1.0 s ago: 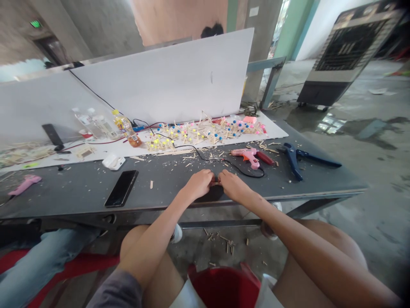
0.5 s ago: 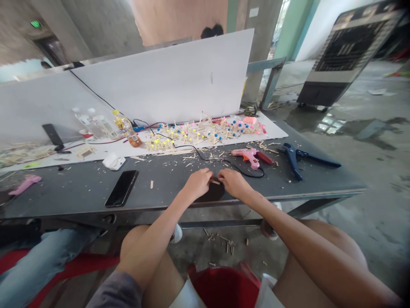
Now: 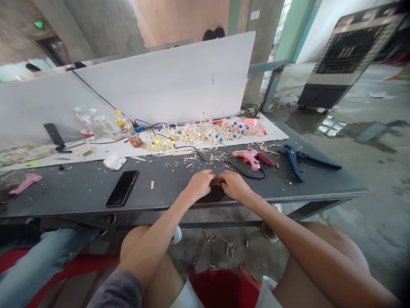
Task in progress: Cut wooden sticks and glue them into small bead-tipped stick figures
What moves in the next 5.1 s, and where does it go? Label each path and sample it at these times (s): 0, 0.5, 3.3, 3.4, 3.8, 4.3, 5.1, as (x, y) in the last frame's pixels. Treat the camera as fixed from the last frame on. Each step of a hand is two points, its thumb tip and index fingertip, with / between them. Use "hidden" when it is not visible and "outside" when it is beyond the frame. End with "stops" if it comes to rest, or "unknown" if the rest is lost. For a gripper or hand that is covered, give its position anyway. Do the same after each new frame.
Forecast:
pink hot glue gun: (249, 156) (249, 156) hidden (254, 143) (251, 156) (240, 171) (234, 179)
left hand: (211, 182)/(215, 184) (210, 184)/(216, 186) (206, 174)/(212, 171) (207, 174)/(212, 173) (222, 186)/(221, 182) (213, 186)/(213, 185) (203, 183)/(207, 184)

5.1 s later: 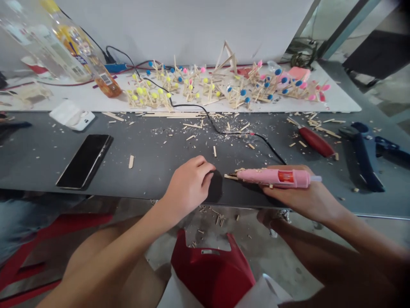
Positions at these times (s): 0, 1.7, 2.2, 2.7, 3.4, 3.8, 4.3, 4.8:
pink hot glue gun: (274, 177) (277, 180) (279, 180) (284, 182) (287, 182) (295, 184) (301, 186) (334, 149)
left hand: (210, 173)/(215, 173) (213, 170)/(216, 174) (213, 170)/(216, 175) (215, 169)/(216, 175) (215, 169)/(216, 175) (215, 169)/(217, 175) (214, 167)/(217, 172) (209, 158)/(207, 155)
right hand: (264, 187)/(247, 176) (265, 188)/(245, 176) (269, 188)/(253, 178) (273, 189)/(253, 179) (278, 190)/(260, 180) (283, 193)/(255, 178) (285, 194)/(258, 179) (300, 156)/(293, 149)

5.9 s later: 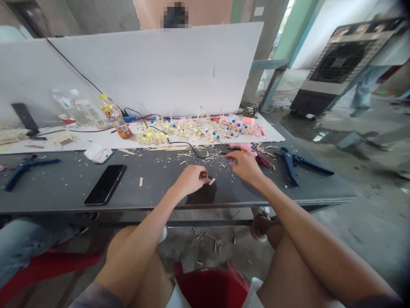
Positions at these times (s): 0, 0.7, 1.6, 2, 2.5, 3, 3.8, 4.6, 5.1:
short thin wooden stick: hidden hidden (212, 171) (212, 170) (205, 160) (212, 173) (210, 182) stops
left hand: (209, 179)/(208, 177) (206, 177)/(206, 174) (218, 171)/(212, 172) (214, 169)/(209, 174) (202, 160)/(200, 167) (210, 170)/(207, 175) (202, 182)/(209, 182) (204, 182)/(209, 186) (203, 183)/(207, 188)
right hand: (232, 163)/(225, 158) (222, 181)/(216, 181) (216, 172)/(214, 174) (217, 170)/(215, 172) (226, 164)/(225, 170) (217, 173)/(216, 175) (219, 181)/(216, 182) stops

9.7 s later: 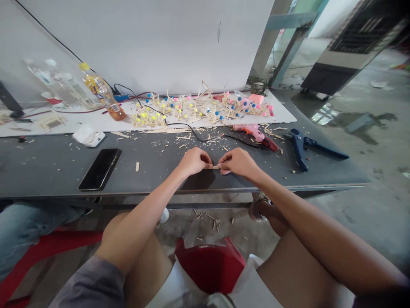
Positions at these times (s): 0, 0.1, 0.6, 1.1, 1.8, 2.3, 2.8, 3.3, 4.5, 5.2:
short flat wooden stick: (215, 168) (215, 168) (215, 168) (215, 167) (216, 168) (215, 167) (216, 161) (218, 154) (215, 152) (214, 159)
left hand: (211, 167)/(212, 165) (212, 167)/(212, 165) (211, 167)/(211, 166) (211, 167)/(211, 166) (213, 168)/(212, 167) (213, 169)/(213, 168) (217, 162)/(216, 162) (219, 155)/(219, 153) (215, 154)/(215, 153) (212, 153)/(212, 155)
right hand: (220, 166)/(218, 167) (220, 166)/(219, 167) (220, 166)/(219, 167) (220, 166)/(218, 166) (220, 167)/(218, 165) (219, 166)/(217, 166) (223, 158)/(220, 158) (222, 156)/(221, 155) (218, 156)/(221, 161) (218, 161)/(217, 164)

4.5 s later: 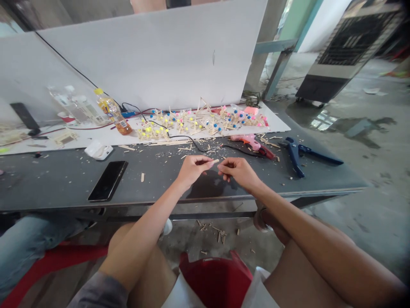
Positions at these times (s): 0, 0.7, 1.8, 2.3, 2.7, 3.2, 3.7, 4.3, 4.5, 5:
short flat wooden stick: (215, 162) (215, 168) (213, 175) hidden hidden hidden (213, 177) (214, 176) (214, 176) (216, 171)
left hand: (215, 163)/(215, 162) (212, 163)/(212, 164) (210, 177)/(211, 178) (210, 175)/(210, 179) (209, 176)/(213, 171) (209, 175)/(215, 169) (208, 176)/(213, 173) (207, 176)/(210, 180) (207, 176)/(210, 181) (212, 174)/(215, 176)
right hand: (217, 165)/(220, 170) (218, 170)/(217, 173) (218, 175)/(214, 177) (219, 175)/(217, 177) (220, 176)/(216, 178) (221, 176)/(215, 178) (222, 176)/(214, 177) (221, 174)/(216, 178) (222, 175)/(216, 177) (221, 170)/(218, 173)

